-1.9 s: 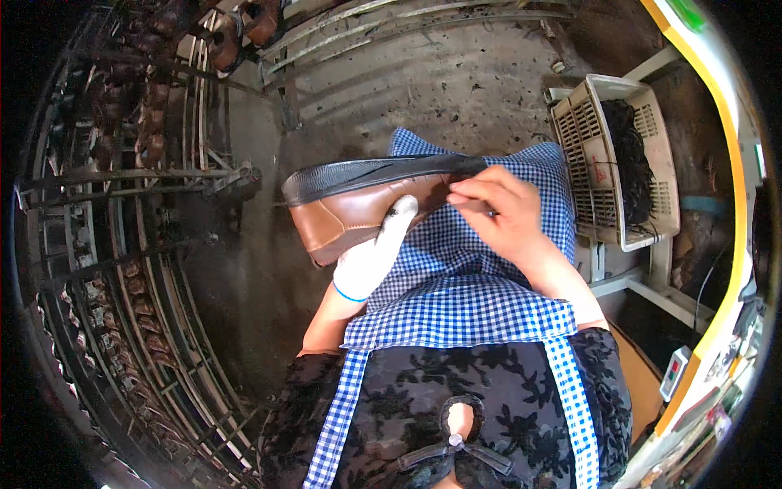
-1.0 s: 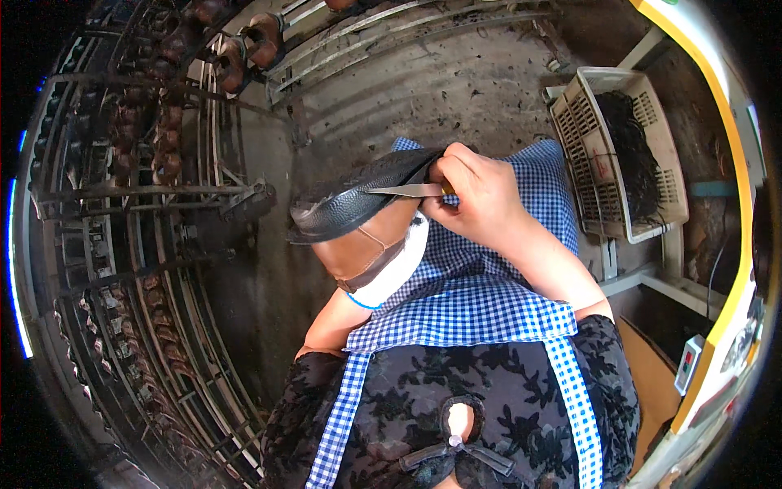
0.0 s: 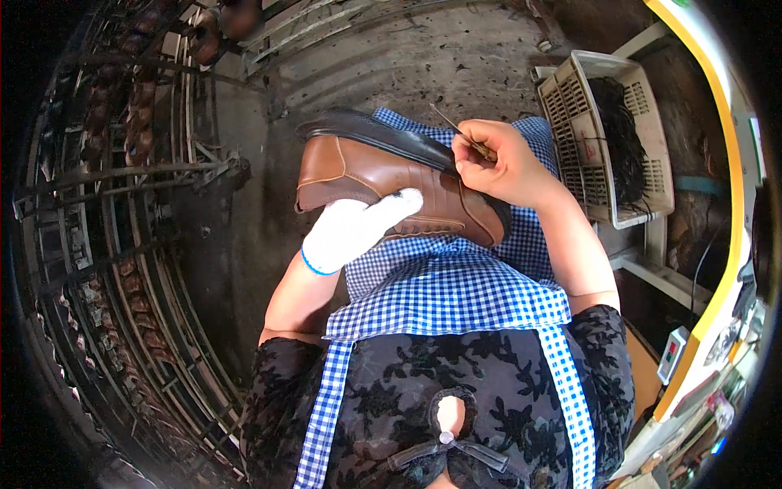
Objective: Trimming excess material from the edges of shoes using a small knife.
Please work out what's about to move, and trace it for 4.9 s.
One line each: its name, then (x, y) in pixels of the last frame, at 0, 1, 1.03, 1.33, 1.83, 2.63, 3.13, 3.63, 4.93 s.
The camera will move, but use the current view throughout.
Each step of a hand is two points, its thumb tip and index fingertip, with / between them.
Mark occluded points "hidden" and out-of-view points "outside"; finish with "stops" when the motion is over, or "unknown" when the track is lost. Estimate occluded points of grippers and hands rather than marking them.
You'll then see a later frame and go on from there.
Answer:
brown leather shoe: (397, 181) (371, 162) (370, 158) (394, 141) (373, 149) (364, 185) (384, 185) (376, 156) (418, 99)
small yellow-handled knife: (464, 134) hidden hidden hidden hidden hidden (397, 154) hidden hidden
left hand: (411, 200)/(415, 182) (374, 186)/(365, 160) (371, 185)/(363, 161) (303, 169)/(281, 137) (297, 184)/(283, 168) (371, 179)/(375, 171) (387, 170)/(386, 162) (398, 182)/(406, 164) (431, 118)/(432, 102)
right hand: (458, 171)/(462, 163) (465, 210)/(476, 159) (464, 208)/(475, 160) (463, 190)/(473, 160) (453, 197)/(471, 161) (417, 181)/(421, 159) (409, 163)/(408, 151) (420, 161)/(425, 158) (502, 155)/(519, 114)

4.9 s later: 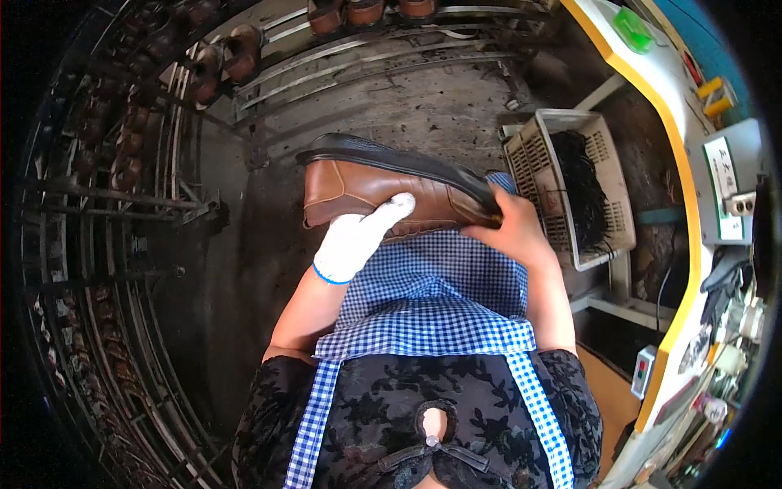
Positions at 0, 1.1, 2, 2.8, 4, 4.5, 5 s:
brown leather shoe: (393, 187) (291, 130) (259, 38) (267, 32) stops
brown leather shoe: (324, 16) (324, 16) (324, 16) (410, 147) (361, 168) (377, 177) (361, 186)
small yellow-handled knife: hidden (465, 162) (444, 168) hidden (418, 222) (436, 271) (423, 233)
left hand: (404, 201)/(404, 185) (255, 199)/(266, 180) (313, 23)/(293, 8) (370, 118)/(384, 104) (419, 193)/(410, 183) (394, 199)/(397, 180) (397, 210)/(404, 194)
right hand: (466, 227)/(481, 189) (457, 165)/(439, 169) (432, 172)/(425, 180) (407, 165)/(437, 101) (454, 183)/(449, 171) (440, 226)/(443, 218) (441, 207)/(426, 188)

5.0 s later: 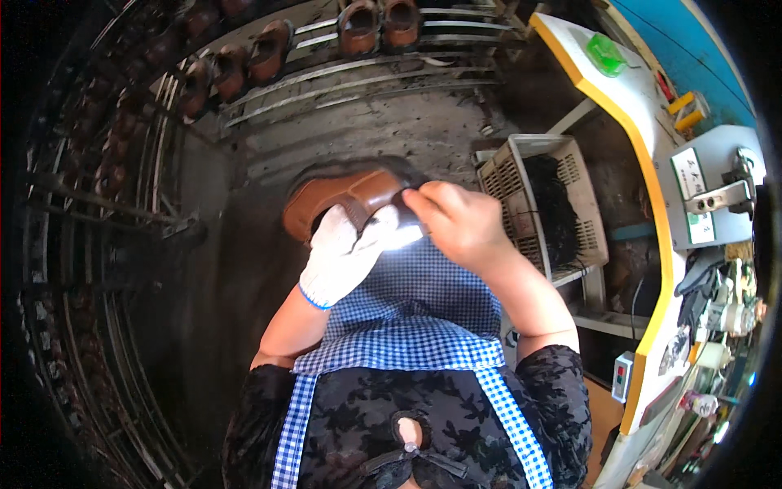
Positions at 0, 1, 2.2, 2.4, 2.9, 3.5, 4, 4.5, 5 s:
brown leather shoe: (352, 198) (371, 176) (358, 277) (358, 261) (358, 269) (357, 265) (358, 266) (360, 266) (344, 204)
small yellow-handled knife: (409, 235) hidden (420, 244) (413, 208) (404, 218) (414, 215) (406, 210) (398, 203) hidden
left hand: (387, 215)/(392, 202) (397, 290)/(396, 252) (392, 250)/(390, 197) (380, 239)/(366, 184) (377, 248)/(361, 195) (373, 242)/(357, 191) (377, 243)/(360, 190) (379, 244)/(363, 194) (288, 139)/(297, 131)
right hand: (424, 212)/(412, 195) (432, 231)/(413, 229) (440, 233)/(426, 212) (443, 228)/(423, 201) (448, 239)/(420, 222) (467, 234)/(436, 217) (449, 229)/(424, 211) (443, 226)/(417, 207) (410, 250)/(396, 240)

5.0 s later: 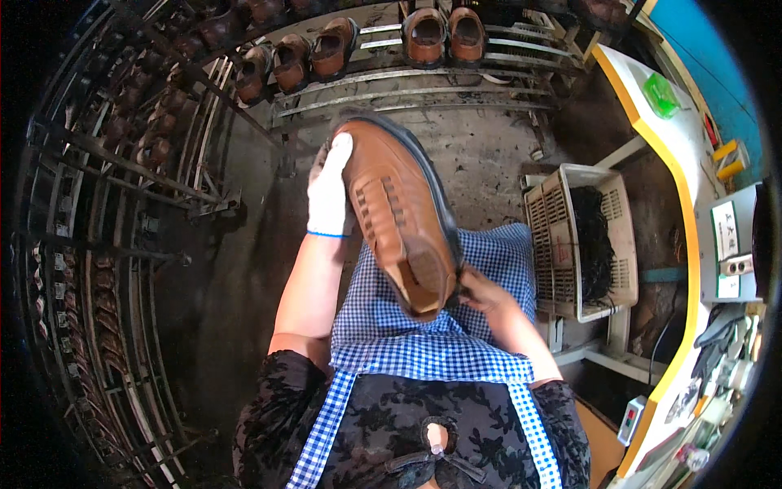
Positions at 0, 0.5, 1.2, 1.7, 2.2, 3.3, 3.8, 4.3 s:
brown leather shoe: (398, 214) (434, 185) (364, 65) (357, 31) (351, 45) stops
brown leather shoe: (425, 37) (425, 37) (425, 37) (425, 37) (430, 82) (384, 228) (405, 236) (414, 253)
small yellow-handled knife: hidden hidden (435, 211) (424, 213) (483, 195) (454, 278) (477, 283) (494, 285)
left hand: (349, 141)/(359, 133) (354, 160)/(362, 150) (375, 115)/(359, 97) (374, 54)/(371, 34) (434, 86)/(423, 82) (457, 261)/(456, 249) (451, 272)/(457, 245) (450, 278)/(450, 256)
right hand: (454, 267)/(441, 253) (472, 234)/(436, 236) (434, 211)/(418, 214) (423, 218)/(408, 223) (455, 199)/(468, 177) (490, 254)/(487, 234) (489, 251)/(492, 246) (486, 267)/(495, 258)

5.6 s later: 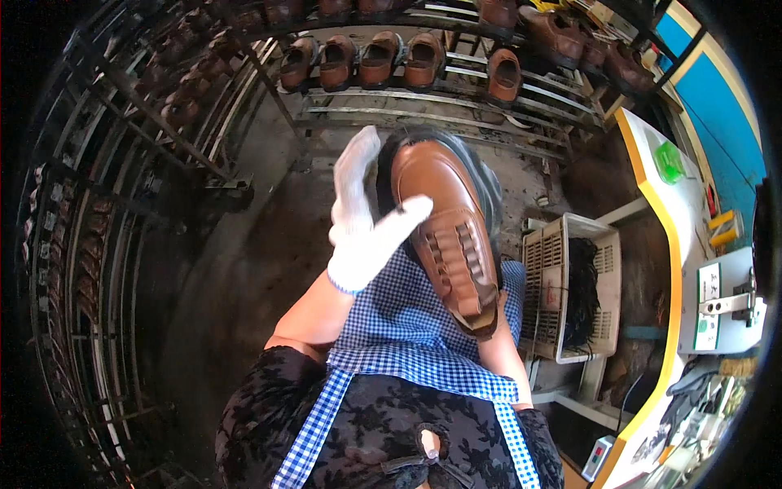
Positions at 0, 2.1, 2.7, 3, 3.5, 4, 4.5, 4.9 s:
brown leather shoe: (445, 226) (448, 275) (444, 279) (449, 275) (446, 281) (450, 269) (453, 275) (455, 275)
small yellow-handled knife: hidden (596, 219) (598, 268) (671, 262) (698, 187) (533, 208) (507, 241) (506, 241)
long flat metal strip: hidden (541, 202) (517, 224) (632, 188) hidden hidden hidden hidden
left hand: (426, 208)/(394, 155) (469, 225)/(449, 195) (463, 226)/(440, 196) (470, 230)/(463, 204) (457, 232)/(452, 207) (471, 237)/(456, 199) (473, 250)/(464, 208) (474, 249)/(464, 206)
right hand: (483, 264)/(452, 253) (579, 215)/(569, 209) (567, 245)/(560, 236) (657, 233)/(657, 218) (686, 179)/(687, 175) (548, 240)/(544, 210) (544, 271)/(526, 246) (542, 280)/(524, 248)

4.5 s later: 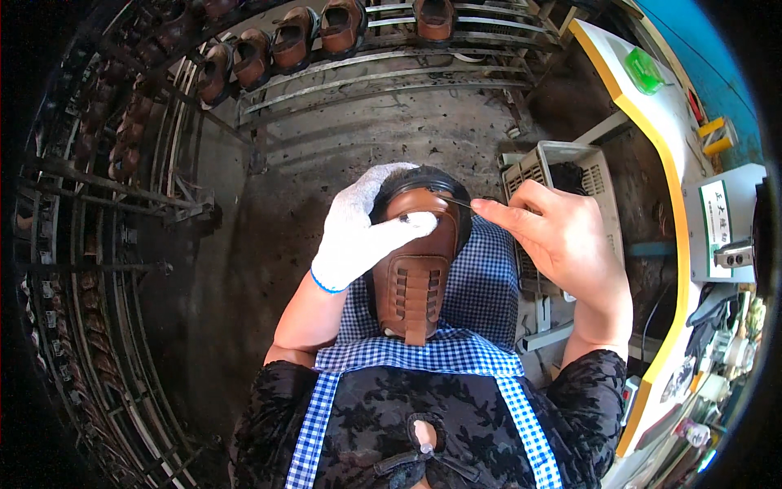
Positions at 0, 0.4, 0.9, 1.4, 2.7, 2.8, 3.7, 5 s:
brown leather shoe: (415, 254) (418, 253) (412, 251) (410, 252) (419, 263) (419, 264) (409, 254) (430, 154)
small yellow-handled knife: (464, 204) (464, 204) (448, 200) (448, 202) (423, 209) (422, 207) (505, 195) hidden
left hand: (430, 222)/(411, 174) (431, 219)/(410, 172) (424, 212)/(401, 172) (423, 215)/(397, 174) (447, 225)/(431, 181) (446, 225)/(430, 183) (416, 225)/(392, 178) (324, 152)/(311, 131)
right hand: (517, 229)/(487, 206) (518, 239)/(486, 207) (497, 234)/(464, 203) (493, 233)/(462, 202) (471, 210)/(472, 200) (468, 207)/(470, 198) (507, 201)/(513, 194) (489, 196)/(441, 194)

